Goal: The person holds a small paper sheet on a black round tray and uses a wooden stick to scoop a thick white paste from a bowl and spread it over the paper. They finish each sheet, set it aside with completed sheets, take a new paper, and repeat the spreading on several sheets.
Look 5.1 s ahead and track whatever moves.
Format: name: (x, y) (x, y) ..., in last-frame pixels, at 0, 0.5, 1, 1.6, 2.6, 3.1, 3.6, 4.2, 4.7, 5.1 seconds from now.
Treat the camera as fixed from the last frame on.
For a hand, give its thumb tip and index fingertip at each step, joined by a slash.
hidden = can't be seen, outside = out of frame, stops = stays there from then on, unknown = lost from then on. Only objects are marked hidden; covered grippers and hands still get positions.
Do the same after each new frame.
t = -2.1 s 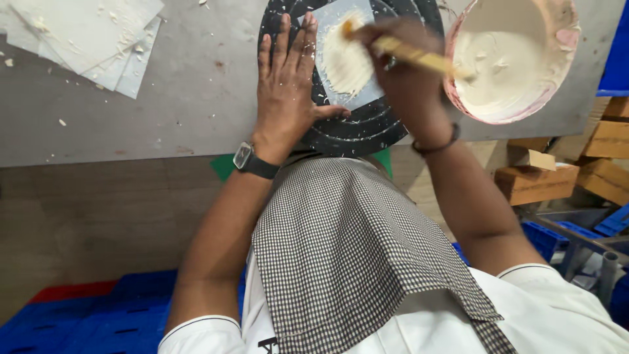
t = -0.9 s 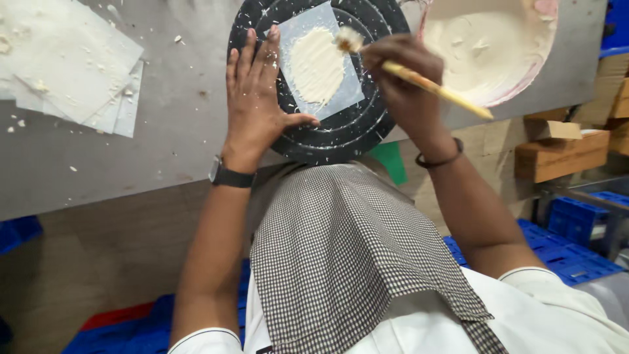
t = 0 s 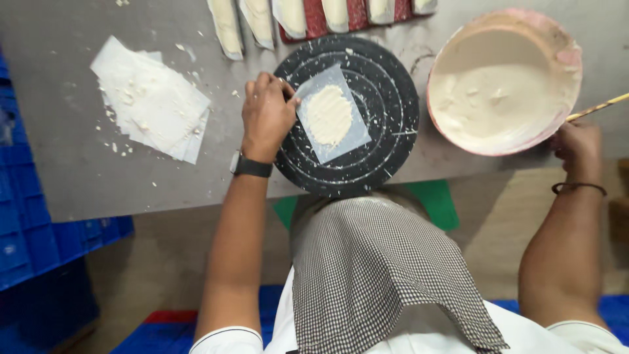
wooden-handled brush: (593, 109) (588, 79) stops
small translucent paper sheet: (330, 114) (327, 110) (305, 126) (314, 140) (326, 47) hidden hidden hidden hidden hidden
small translucent paper sheet: hidden hidden hidden hidden hidden hidden hidden (177, 106) (158, 107) (286, 104)
left hand: (297, 100)/(289, 92) (293, 89)/(303, 79) (256, 116)/(301, 102) (281, 125)/(314, 117) (293, 115)/(310, 101) (319, 127)/(325, 119) (321, 128)/(325, 124) (173, 109)/(151, 100) (123, 108)/(117, 110) (264, 127)/(256, 115)
right hand: (549, 109)/(549, 124) (429, 149)/(441, 122) (313, 163)/(315, 156) (334, 144)/(328, 131) (332, 42)/(343, 45) unknown

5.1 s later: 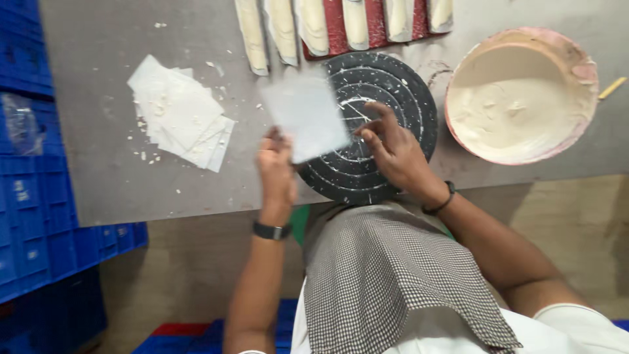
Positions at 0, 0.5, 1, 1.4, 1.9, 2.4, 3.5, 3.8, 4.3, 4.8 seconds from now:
wooden-handled brush: (606, 93) (606, 93) (606, 93) outside (552, 110) (559, 117) (385, 111) (398, 104) (408, 116) (579, 91)
small translucent paper sheet: (306, 116) (363, 130) (347, 133) (347, 134) (358, 132) (356, 132) (375, 126) (377, 126) (374, 125) (364, 129)
left hand: (285, 138)/(277, 127) (333, 134)/(319, 115) (319, 127)/(310, 112) (322, 128)/(315, 113) (336, 129)/(332, 119) (335, 131)/(332, 125) (377, 168)/(341, 110) (379, 168)/(341, 109) (374, 169)/(337, 108) (363, 174)/(328, 109)
right hand: (364, 138)/(371, 111) (386, 138)/(407, 104) (561, 120)/(572, 125) outside (516, 128)/(522, 125) (515, 108)/(519, 101) (373, 113)/(377, 109) (380, 112)/(382, 111) (384, 129)/(385, 125) (533, 98)/(538, 95)

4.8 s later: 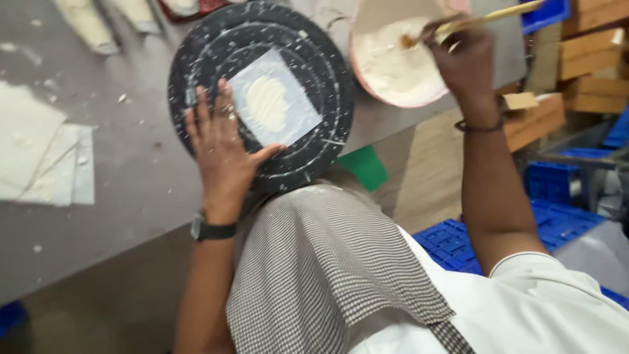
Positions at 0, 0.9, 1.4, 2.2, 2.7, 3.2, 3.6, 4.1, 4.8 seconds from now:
wooden-handled brush: (470, 23) (452, 43) (321, 100) (469, 31) (479, 53) (386, 43) (332, 36) (326, 65) (368, 71)
small translucent paper sheet: (272, 100) (266, 102) (278, 97) (270, 100) (253, 103) (270, 97) (283, 92) (281, 90) (270, 92)
left hand: (286, 151)/(222, 85) (277, 151)/(216, 90) (290, 144)/(230, 81) (283, 162)/(221, 110) (258, 134)/(206, 82) (283, 145)/(217, 80) (297, 138)/(229, 78) (295, 136)/(225, 76) (288, 140)/(217, 81)
right hand: (422, 37)/(426, 32) (424, 44)/(413, 43) (292, 101)/(296, 95) (414, 42)/(419, 39) (436, 42)/(438, 31) (329, 69)/(331, 62) (275, 63)/(277, 56) (286, 83)/(286, 85) (306, 78)/(312, 72)

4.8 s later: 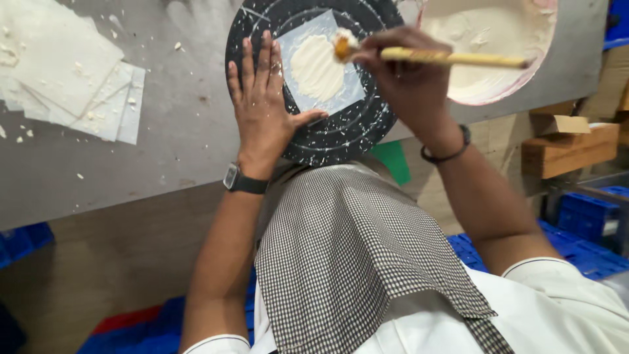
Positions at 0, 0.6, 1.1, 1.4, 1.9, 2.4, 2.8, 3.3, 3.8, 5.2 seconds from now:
wooden-handled brush: (430, 57) (330, 74) (357, 77) (349, 105) (366, 108) (445, 67) (422, 57) (578, 15) (537, 27) (566, 16)
small translucent paper sheet: (319, 65) (318, 62) (326, 63) (323, 61) (320, 63) (317, 77) (317, 83) (309, 86) (299, 82) (304, 73)
left hand: (328, 117)/(270, 44) (332, 116)/(273, 47) (336, 113)/(278, 46) (334, 114)/(277, 43) (332, 121)/(274, 43) (329, 128)/(267, 63) (317, 131)/(264, 81) (283, 106)/(250, 75) (265, 83)/(248, 60) (261, 63)/(270, 52)
right hand: (363, 54)/(371, 48) (309, 65)/(317, 57) (345, 62)/(337, 56) (337, 80)/(341, 78) (349, 86)/(352, 83) (379, 63)/(387, 55) (406, 54)/(397, 63) (571, 21)/(555, 26) (506, 25)/(508, 39) (353, 112)/(355, 92)

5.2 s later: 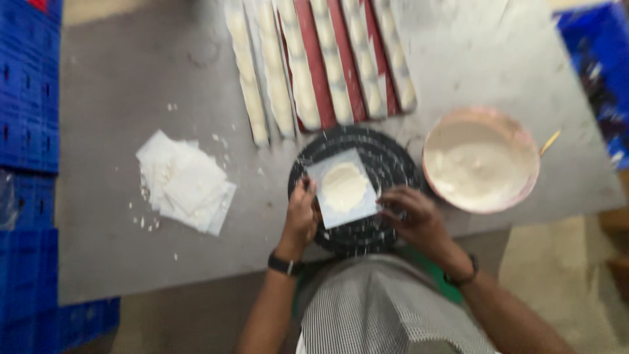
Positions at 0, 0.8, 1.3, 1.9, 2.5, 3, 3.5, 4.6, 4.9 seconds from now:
small translucent paper sheet: (343, 188) (326, 199) (333, 198) (363, 106) hidden hidden hidden hidden hidden
small translucent paper sheet: hidden hidden hidden (193, 182) (193, 182) (193, 182) (198, 185) (316, 180) (354, 192)
left hand: (312, 181)/(319, 174) (317, 209)/(320, 192) (310, 195)/(336, 191) (349, 190)/(345, 187) (360, 203)/(355, 200) (306, 178)/(312, 171) (197, 169)/(183, 163) (291, 195)/(282, 185) (322, 198)/(308, 182)
right hand: (380, 216)/(380, 201) (358, 184)/(364, 166) (336, 221)/(350, 206) (362, 102)/(371, 102) unknown

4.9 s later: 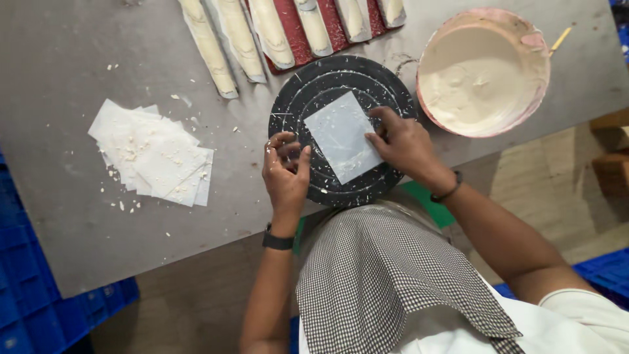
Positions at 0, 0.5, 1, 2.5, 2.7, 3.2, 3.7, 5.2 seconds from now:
wooden-handled brush: (554, 47) (558, 50) (557, 67) (494, 78) (401, 109) (367, 122) (376, 134) (491, 76)
small translucent paper sheet: (344, 137) (332, 139) (326, 141) (342, 134) stops
left hand: (310, 149)/(291, 133) (301, 144)/(287, 132) (296, 144)/(289, 134) (342, 168)/(307, 118) (353, 173)/(309, 119) (369, 169)/(317, 119) (365, 169)/(314, 119) (349, 180)/(307, 132)
right hand: (366, 135)/(371, 112) (538, 55)/(546, 61) (562, 50)/(550, 65) (449, 93)/(442, 91) (361, 131)/(363, 127) (354, 121)/(356, 117) (362, 128)/(362, 126) (457, 87)/(451, 87)

